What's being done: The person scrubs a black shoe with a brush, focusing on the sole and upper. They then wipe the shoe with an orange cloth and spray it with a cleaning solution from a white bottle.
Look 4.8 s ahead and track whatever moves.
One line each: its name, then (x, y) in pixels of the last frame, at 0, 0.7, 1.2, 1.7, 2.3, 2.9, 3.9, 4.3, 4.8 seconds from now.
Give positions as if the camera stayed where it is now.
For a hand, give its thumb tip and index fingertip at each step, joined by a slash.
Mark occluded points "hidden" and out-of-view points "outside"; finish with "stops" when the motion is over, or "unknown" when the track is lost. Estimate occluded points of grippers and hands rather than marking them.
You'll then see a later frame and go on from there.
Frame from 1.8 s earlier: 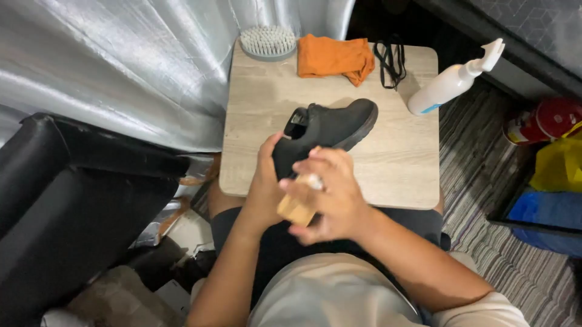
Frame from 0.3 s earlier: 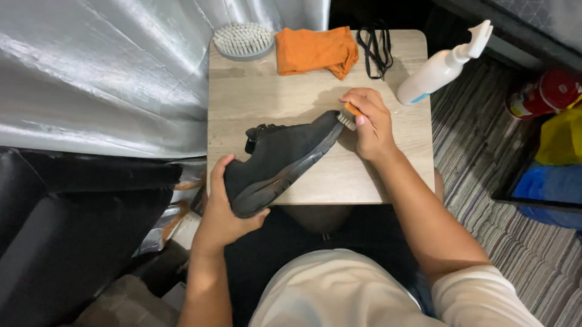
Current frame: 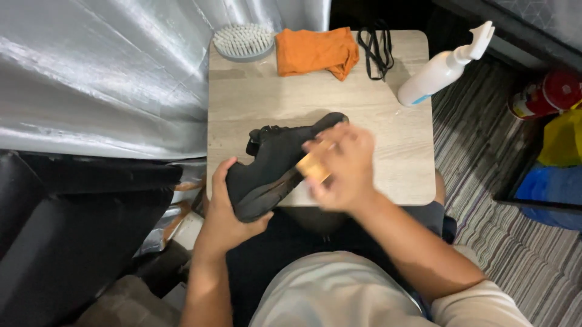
black shoe: (277, 163) (284, 165) (288, 167) (311, 157) (316, 163) (306, 159) (311, 160) (305, 160) (307, 164)
small wooden brush: (316, 163) (344, 143) (346, 144) (290, 231) (340, 206) (334, 193) (328, 213) (325, 189) (330, 187)
left hand: (270, 215)/(231, 155) (272, 214)/(237, 153) (276, 218)/(235, 156) (302, 208)/(276, 150) (326, 213)/(289, 152) (322, 204)/(274, 147) (329, 218)/(282, 156) (322, 208)/(276, 151) (326, 212)/(277, 157)
right hand: (306, 183)/(301, 148) (347, 158)/(334, 123) (347, 159)/(343, 123) (268, 266)/(273, 213) (354, 230)/(335, 173) (347, 217)/(332, 157) (322, 246)/(309, 195) (335, 203)/(320, 156) (335, 208)/(319, 163)

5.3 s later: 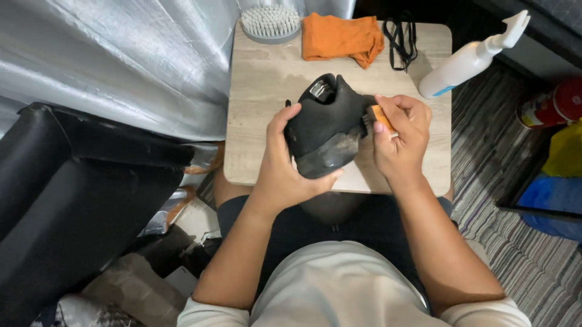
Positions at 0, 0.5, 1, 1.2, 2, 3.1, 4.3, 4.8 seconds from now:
black shoe: (327, 125) (346, 87) (326, 106) (326, 110) (296, 118) (304, 122) (289, 127) (298, 126)
small wooden brush: (379, 120) (314, 138) (381, 89) (378, 94) (371, 91) (368, 90) (327, 138) (365, 100)
left hand: (336, 172)/(296, 109) (326, 152)/(297, 83) (324, 154)/(292, 91) (326, 155)/(293, 91) (285, 162)/(252, 98) (290, 167)/(261, 97) (273, 175)/(248, 102) (278, 174)/(256, 105)
right hand: (379, 121)/(378, 97) (293, 159)/(295, 120) (373, 98)/(374, 70) (366, 100)/(369, 74) (384, 85)/(363, 80) (370, 88)/(360, 73) (306, 156)/(311, 125) (364, 105)/(359, 81)

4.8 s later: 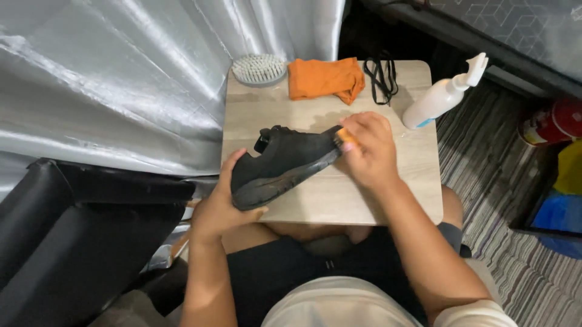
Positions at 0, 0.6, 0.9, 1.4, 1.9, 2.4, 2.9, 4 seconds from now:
black shoe: (286, 164) (285, 166) (293, 163) (289, 167) (290, 156) (286, 159) (285, 151) (281, 151)
small wooden brush: (346, 138) (327, 161) (322, 171) (334, 161) (300, 185) (341, 150) (281, 195) (280, 194)
left hand: (268, 211)/(245, 147) (278, 212)/(251, 147) (286, 211)/(261, 144) (280, 215)/(253, 150) (284, 206)/(250, 143) (279, 204)/(243, 141) stops
right hand: (345, 143)/(339, 121) (312, 174)/(317, 142) (306, 186)/(314, 151) (318, 175)/(326, 144) (296, 201)/(297, 158) (327, 164)/(338, 132) (269, 220)/(274, 172) (270, 219)/(268, 178)

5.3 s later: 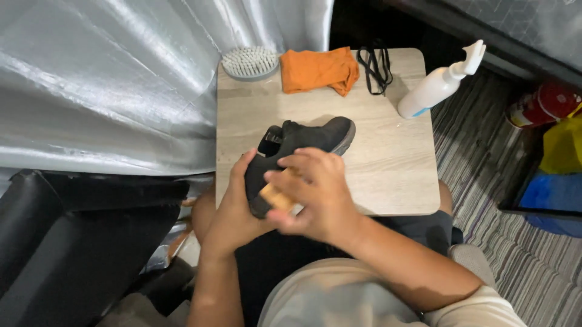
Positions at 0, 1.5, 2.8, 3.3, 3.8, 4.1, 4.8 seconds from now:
black shoe: (295, 153) (311, 156) (294, 164) (286, 165) (286, 157) (284, 159) (277, 160)
small wooden brush: (281, 192) (298, 212) (355, 136) (328, 153) (294, 193) (334, 140) (325, 135)
left hand: (289, 220)/(250, 149) (314, 208)/(283, 151) (288, 216)/(250, 152) (283, 213)/(245, 154) (279, 212)/(239, 154) (278, 207)/(237, 148) (270, 203)/(230, 149)
right hand: (265, 216)/(268, 177) (281, 251)/(276, 205) (357, 144)/(346, 117) (313, 170)/(314, 142) (285, 215)/(279, 179) (320, 154)/(327, 124) (308, 155)/(312, 126)

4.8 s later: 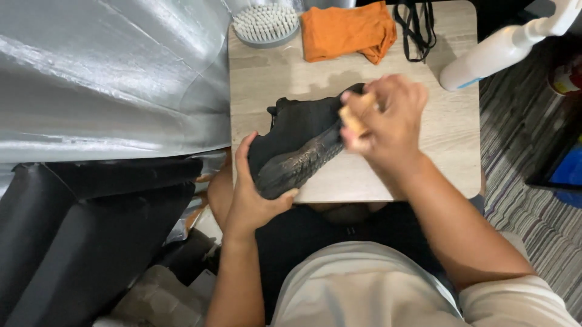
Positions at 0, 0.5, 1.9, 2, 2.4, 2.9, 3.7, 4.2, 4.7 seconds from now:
black shoe: (301, 141) (298, 136) (319, 142) (314, 144) (317, 140) (314, 146) (313, 144) (322, 141) (318, 139)
small wooden brush: (359, 113) (311, 156) (409, 119) (401, 133) (406, 132) (376, 153) (359, 159) (409, 115) (344, 163)
left hand: (294, 189)/(248, 129) (294, 198)/(252, 135) (290, 178)/(271, 119) (287, 178)/(273, 122) (288, 177)/(272, 126) stops
right hand: (338, 136)/(343, 102) (297, 179)/(293, 149) (410, 126)/(400, 94) (399, 146)/(392, 110) (403, 147)/(401, 112) (352, 168)/(357, 139) (361, 162)/(370, 130) (413, 120)/(408, 98) (366, 175)/(339, 147)

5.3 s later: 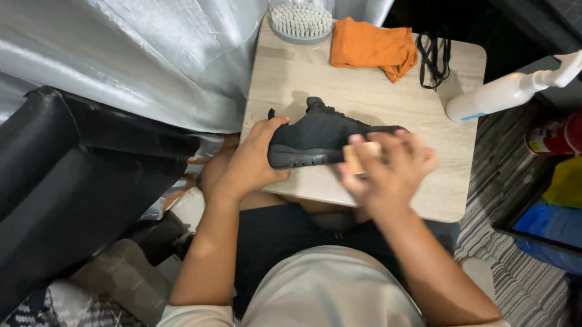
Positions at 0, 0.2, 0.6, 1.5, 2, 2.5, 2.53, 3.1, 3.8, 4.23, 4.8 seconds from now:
black shoe: (327, 139) (330, 138) (330, 138) (333, 138) (329, 141) (361, 152) (366, 153) (364, 153) (371, 158) (373, 157) (369, 157)
small wooden brush: (366, 155) (344, 163) (404, 150) (418, 128) (378, 150) (364, 202) (362, 206) (393, 185) (399, 194) (409, 184) (406, 169)
left hand: (292, 170)/(289, 118) (290, 169)/(288, 118) (290, 170)/(288, 118) (292, 170)/(288, 118) (298, 174)/(287, 116) (352, 199)/(320, 131) (351, 194)/(325, 135) (370, 201)/(328, 139) (377, 204)/(335, 149) (373, 202)/(338, 146) (376, 198)/(332, 144)
right hand: (343, 166)/(353, 142) (313, 174)/(318, 151) (384, 156)/(397, 131) (425, 126)/(418, 108) (351, 155)/(368, 132) (350, 223)/(360, 175) (340, 230)/(351, 183) (386, 211)/(386, 162) (407, 220)/(397, 171) (412, 199)/(410, 161) (407, 178)/(407, 146)

